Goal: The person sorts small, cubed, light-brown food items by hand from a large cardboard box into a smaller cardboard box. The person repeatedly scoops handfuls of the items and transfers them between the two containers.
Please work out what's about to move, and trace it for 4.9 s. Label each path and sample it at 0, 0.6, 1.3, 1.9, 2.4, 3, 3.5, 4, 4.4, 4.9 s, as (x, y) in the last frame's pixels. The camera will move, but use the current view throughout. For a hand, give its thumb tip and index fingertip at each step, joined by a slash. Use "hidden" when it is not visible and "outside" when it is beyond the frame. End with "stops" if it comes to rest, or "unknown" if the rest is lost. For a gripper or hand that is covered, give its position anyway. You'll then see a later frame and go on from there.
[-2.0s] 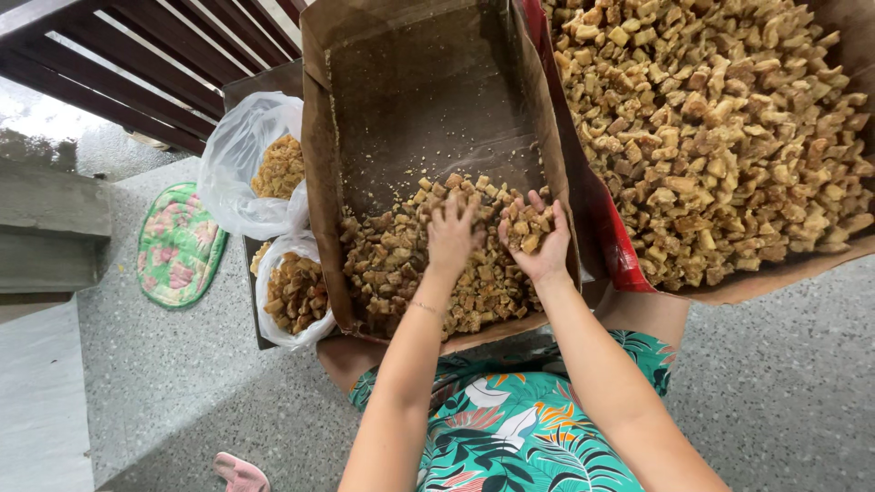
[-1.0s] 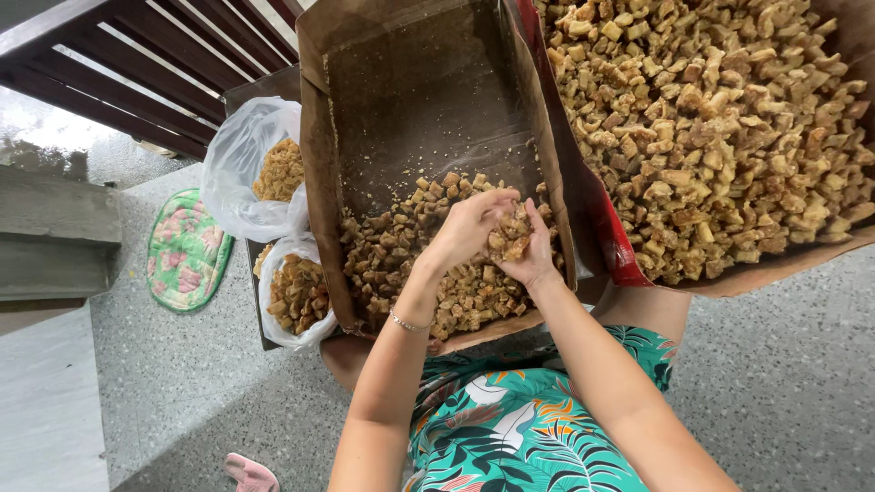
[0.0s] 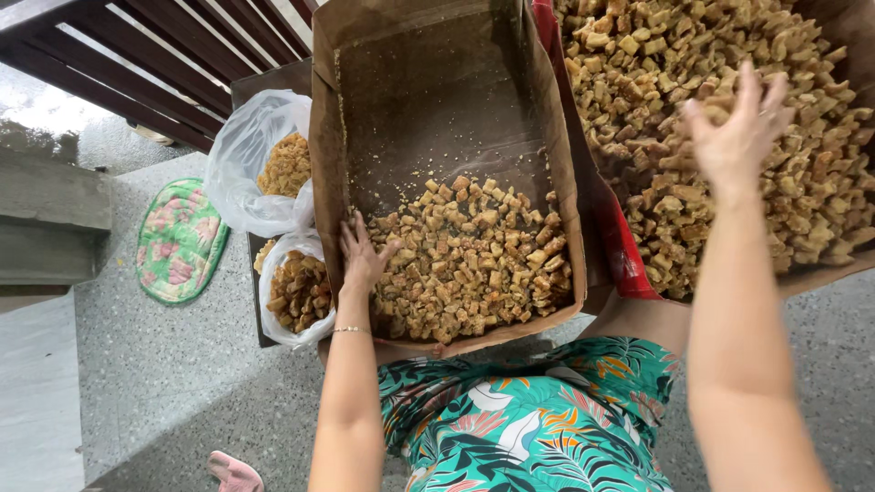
left hand: (400, 244)/(355, 211) (480, 252)/(478, 226) (467, 191)/(483, 187) (498, 207)/(506, 193) (474, 233)/(479, 225) (472, 270)/(471, 255) (477, 248)/(483, 236) (511, 218)/(515, 214) (488, 217)/(496, 193) (482, 232)/(500, 198)
right hand: (685, 104)/(744, 62) (513, 224)/(509, 214) (550, 202)/(507, 196) (540, 203)/(501, 204) (537, 210)/(508, 198) (548, 208)/(523, 199) (548, 209)/(516, 195) stops

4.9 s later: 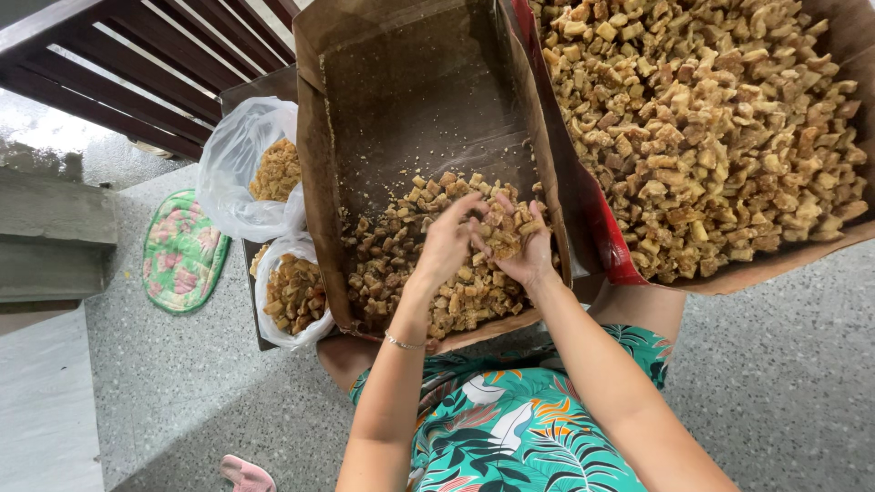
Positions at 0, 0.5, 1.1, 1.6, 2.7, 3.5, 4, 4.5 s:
handful of light-brown food cubes: (507, 230) (617, 139) hidden hidden hidden hidden hidden hidden
left hand: (466, 232)/(483, 197) (476, 311)/(462, 267) (412, 337)/(378, 271) (456, 301)/(441, 241) (470, 287)/(460, 248) (440, 229)/(442, 219) (494, 216)/(495, 211) (485, 201)/(494, 195)
right hand: (536, 204)/(497, 196) (661, 106)/(631, 105) (531, 264)/(507, 220) (479, 243)/(460, 234) (475, 279)/(464, 245) (514, 205)/(474, 206) (520, 203)/(478, 205) (513, 205)/(482, 206)

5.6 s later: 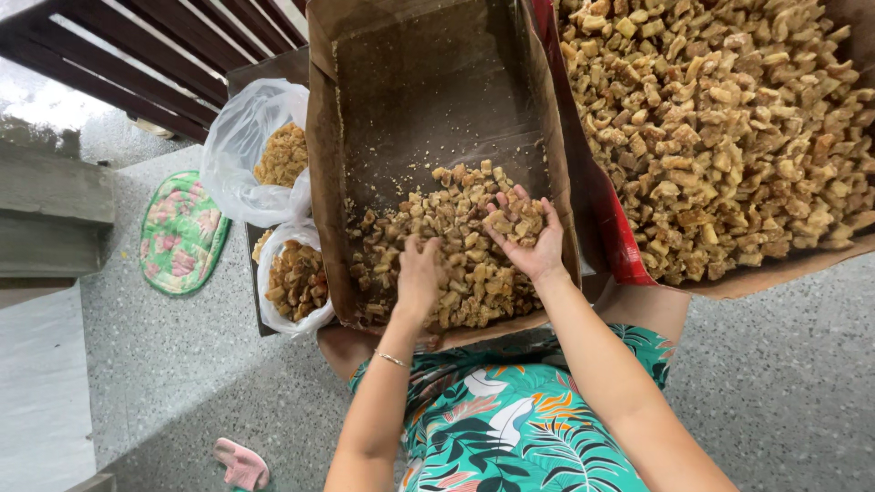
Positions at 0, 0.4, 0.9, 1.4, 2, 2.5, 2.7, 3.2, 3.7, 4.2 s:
handful of light-brown food cubes: (518, 220) (513, 221) (511, 221) (516, 223) (511, 225) (510, 229) (500, 230) (498, 234) (514, 229) (566, 188)
left hand: (439, 262)/(440, 243) (485, 232)/(490, 217) (451, 201)/(471, 197) (500, 221)/(493, 201) (491, 206)/(502, 189) (493, 217)/(502, 212) (481, 211)/(483, 202) (478, 203)/(476, 197) (496, 231)/(505, 209) (515, 312)/(502, 251)
right hand: (544, 202)/(518, 187) (536, 204)/(504, 192) (536, 201)/(507, 187) (532, 203)/(502, 189) (532, 203)/(503, 191) (527, 200)/(502, 195) (522, 202)/(498, 206) (511, 212)/(491, 208) (533, 203)/(509, 202) (595, 163)/(566, 166)

